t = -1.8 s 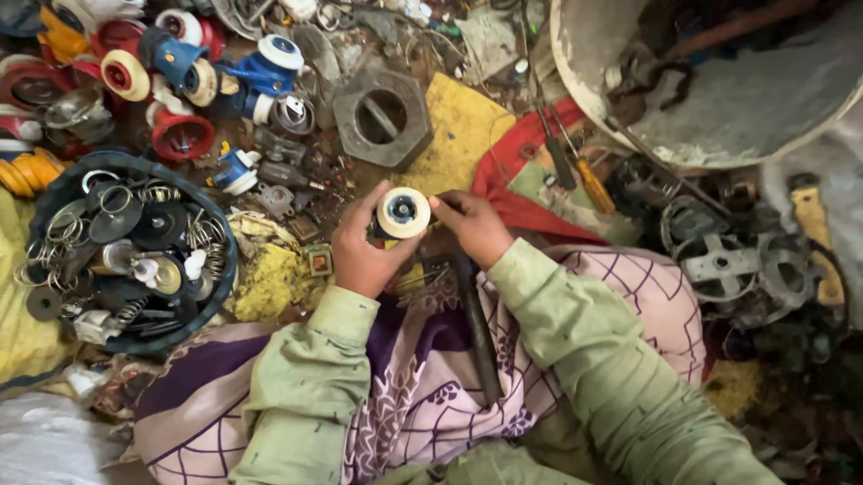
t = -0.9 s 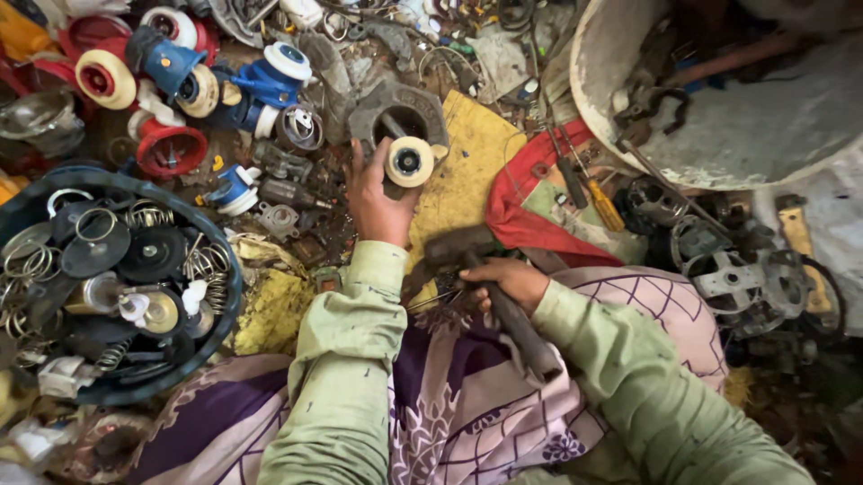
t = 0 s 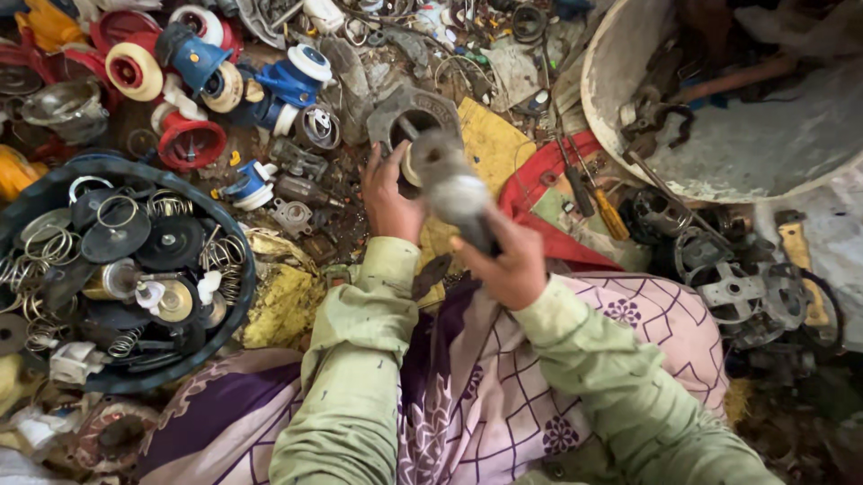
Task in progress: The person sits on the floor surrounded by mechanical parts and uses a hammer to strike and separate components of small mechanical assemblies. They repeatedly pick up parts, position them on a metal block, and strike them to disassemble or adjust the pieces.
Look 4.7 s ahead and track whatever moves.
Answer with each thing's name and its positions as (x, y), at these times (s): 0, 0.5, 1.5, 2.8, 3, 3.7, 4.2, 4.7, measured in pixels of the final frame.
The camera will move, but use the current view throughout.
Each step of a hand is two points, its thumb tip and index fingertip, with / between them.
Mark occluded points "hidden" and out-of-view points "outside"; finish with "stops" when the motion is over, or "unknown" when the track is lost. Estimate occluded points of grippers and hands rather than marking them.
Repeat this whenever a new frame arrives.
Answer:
steel hammer with dark handle: (464, 213) (469, 195) (443, 190) (475, 193) (482, 198) (455, 188) (486, 206) (474, 206)
cream plastic ring cap: (411, 164) (416, 161) (429, 153) (426, 168) (422, 169) (415, 174) stops
left hand: (433, 181)/(404, 143) (432, 186)/(402, 144) (428, 186)/(406, 146) (451, 186)/(405, 143) (446, 186)/(408, 146) stops
right hand: (460, 245)/(473, 209) (461, 227)/(477, 185) (441, 222)/(453, 179) (467, 217)/(473, 198) (469, 226)/(474, 212) (447, 219)/(456, 189) (461, 233)/(465, 213) (470, 243)/(475, 232)

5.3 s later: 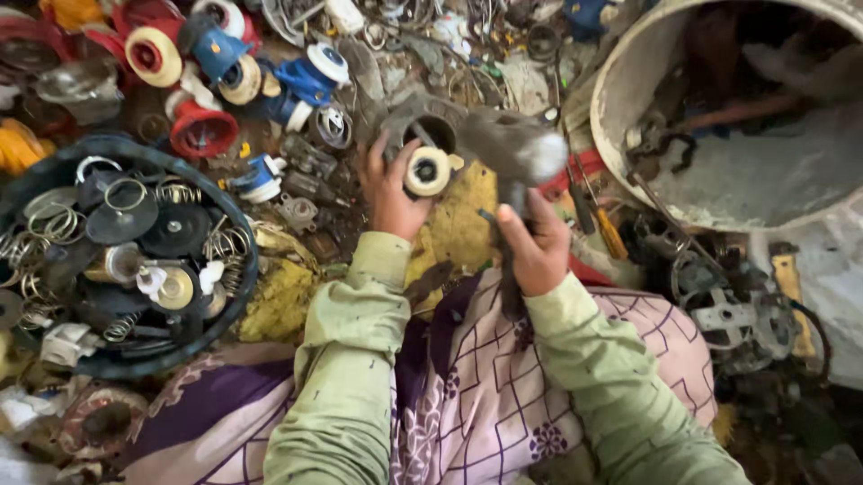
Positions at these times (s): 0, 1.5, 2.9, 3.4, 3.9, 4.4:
steel hammer with dark handle: (512, 186) (533, 219) (547, 179) (516, 196) (489, 204) (520, 186)
cream plastic ring cap: (427, 171) (437, 176) (458, 197) (429, 169) (438, 176) (445, 181)
blue cylindrical valve housing: (425, 172) (435, 178) (445, 202) (414, 179) (443, 186) (427, 183)
left hand: (441, 190)/(417, 143) (461, 200)/(419, 144) (473, 221)/(453, 177) (435, 186)/(418, 149) (457, 206)/(447, 160) (426, 180)/(427, 165)
right hand: (503, 213)/(501, 200) (510, 247)/(514, 222) (538, 199)/(538, 177) (509, 221)/(507, 197) (488, 227)/(494, 195) (514, 212)/(525, 177)

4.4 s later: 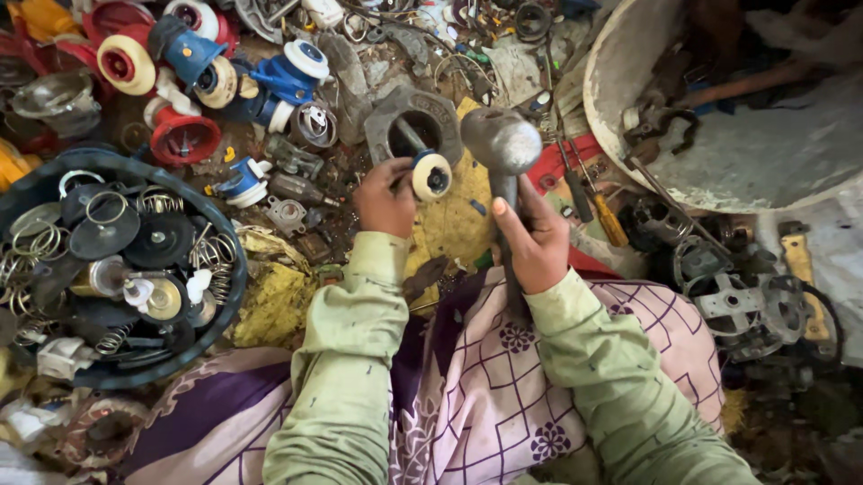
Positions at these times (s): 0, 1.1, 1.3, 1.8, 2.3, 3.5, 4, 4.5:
steel hammer with dark handle: (503, 179) (465, 191) (463, 195) (532, 200) (500, 191) (493, 322) hidden hidden
cream plastic ring cap: (431, 176) (424, 169) (424, 174) (425, 174) (407, 171) (424, 183) outside hidden
blue cylindrical valve housing: (413, 179) (411, 185) (414, 182) (424, 176) (407, 171) hidden hidden (395, 152)
left hand: (412, 176)/(411, 161) (430, 208)/(411, 147) (443, 199)/(421, 133) (441, 204)/(416, 140) (421, 201)/(387, 125) (392, 178)/(424, 169) outside outside
right hand: (498, 207)/(509, 170) (466, 210)/(467, 183) (466, 216)/(467, 187) (512, 236)/(512, 207) (497, 221)/(494, 198) (488, 355)/(489, 334) (515, 301)/(502, 281) (558, 320)/(549, 294)

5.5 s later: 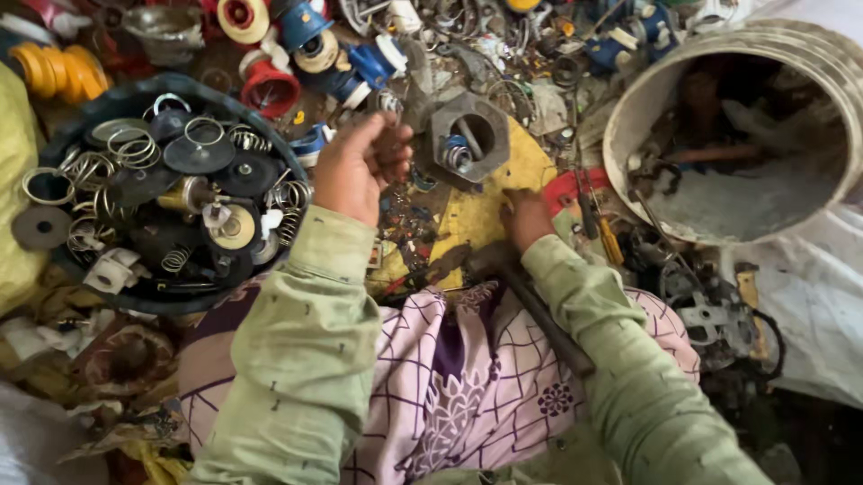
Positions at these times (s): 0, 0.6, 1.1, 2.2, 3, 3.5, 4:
blue fragment with a hole: (422, 181) (422, 181) (422, 181) hidden (388, 179) (310, 137) (327, 143)
left hand: (372, 119)/(388, 117) (405, 133)/(420, 160) (364, 108)/(381, 127) (361, 118)/(387, 137) (319, 110)/(347, 118) (288, 102)/(313, 115) (301, 106)/(336, 110)
right hand: (502, 205)/(503, 191) (488, 180)/(492, 168) (467, 196)/(474, 184) (433, 173)/(435, 160) (410, 179)/(412, 161) (384, 220)/(382, 201) (403, 151)/(410, 143)

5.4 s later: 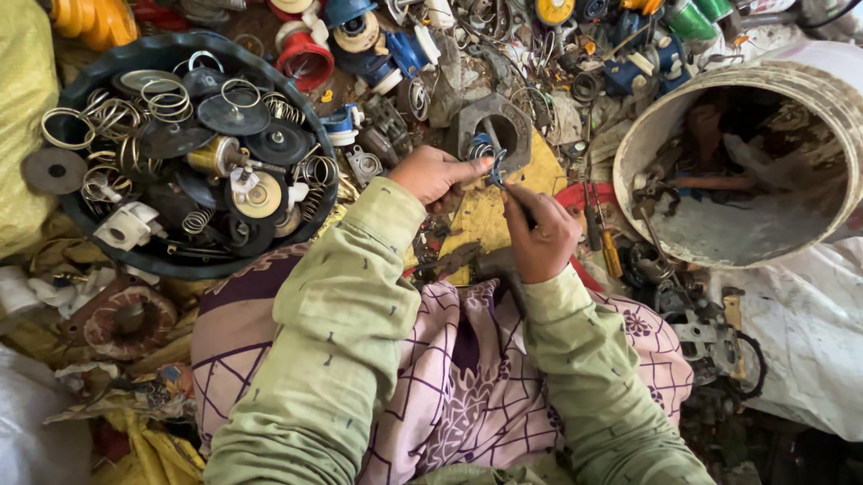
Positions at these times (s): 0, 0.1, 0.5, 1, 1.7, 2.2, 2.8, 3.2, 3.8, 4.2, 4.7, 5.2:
blue cylindrical valve housing: (481, 140) (481, 140) (481, 140) (481, 140) (481, 140) (481, 140) (481, 140) (486, 152) (513, 207) (522, 197) (521, 176) (520, 174)
metal coil spring: (481, 152) (481, 152) (481, 152) (481, 152) (481, 152) (481, 152) (481, 152) (486, 156) (520, 221) (524, 212) (525, 204) (526, 203)
blue fragment with a hole: (495, 171) (496, 168) (488, 195) (500, 207) (492, 220) (511, 189) (444, 157) (443, 161) (477, 199) (490, 191) (485, 186) (478, 188)
small brass valve pin: (494, 166) (492, 164) (473, 174) (457, 178) (466, 183) hidden hidden hidden hidden hidden hidden hidden
left hand: (489, 162)/(465, 191) (487, 161)/(466, 185) (482, 160)/(469, 169) (466, 158)/(451, 165) (463, 168)/(452, 168) (454, 124)/(455, 165) (437, 119)/(453, 134) (446, 123)/(455, 142) (505, 220)/(500, 191) (523, 201)/(514, 182) (513, 169)/(510, 166) (504, 162)/(502, 166)
right hand: (509, 196)/(512, 184) (506, 198)/(509, 186) (534, 177)/(512, 184) (504, 202)/(510, 183) (495, 199)/(488, 195) (546, 178)/(519, 158) (470, 176)/(493, 132) (478, 163)/(492, 137) (543, 212)/(515, 199) (542, 193)/(514, 189) (546, 195)/(519, 181) (550, 191)/(517, 180)

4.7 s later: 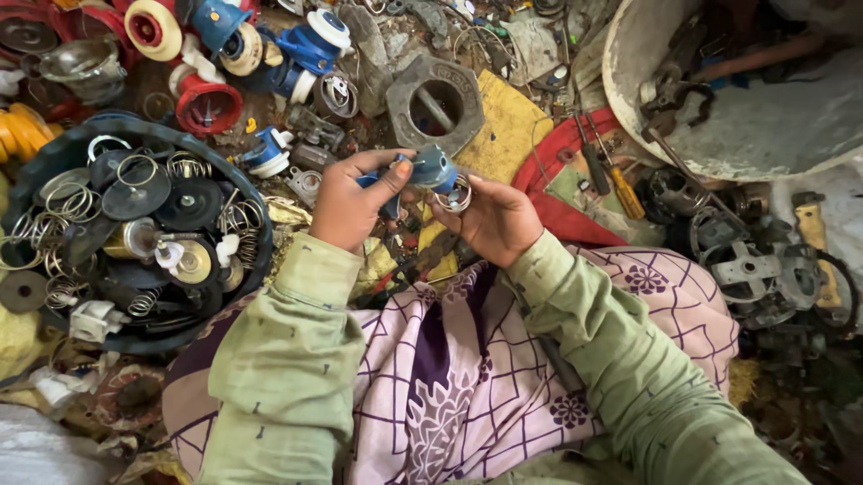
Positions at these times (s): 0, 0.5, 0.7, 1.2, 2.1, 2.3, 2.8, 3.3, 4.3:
blue cylindrical valve housing: (431, 168) (425, 168) (436, 175) (438, 191) (425, 189) (410, 166) (391, 152) (392, 153) (464, 211)
metal coil spring: (453, 194) (452, 194) (457, 202) (455, 216) (449, 221) (448, 222) (445, 211) (426, 209) hidden
blue fragment with a hole: (386, 197) (382, 199) (385, 192) (393, 194) (392, 202) (384, 191) (365, 186) (366, 186) (396, 207)
left hand: (408, 169)/(414, 161) (398, 163)/(407, 162) (415, 171)/(414, 168) (432, 181)/(410, 181) (415, 166)/(413, 183) (383, 147)/(392, 167) (351, 136)/(372, 159) (354, 135)/(375, 157) (379, 155)/(415, 191)
right hand: (474, 177)/(442, 168) (475, 173)/(440, 167) (455, 200)/(444, 163) (453, 193)/(444, 178) (448, 196)/(431, 189) (443, 198)/(429, 196) (460, 190)/(431, 186) (448, 189)/(436, 199) (480, 167)/(445, 191)

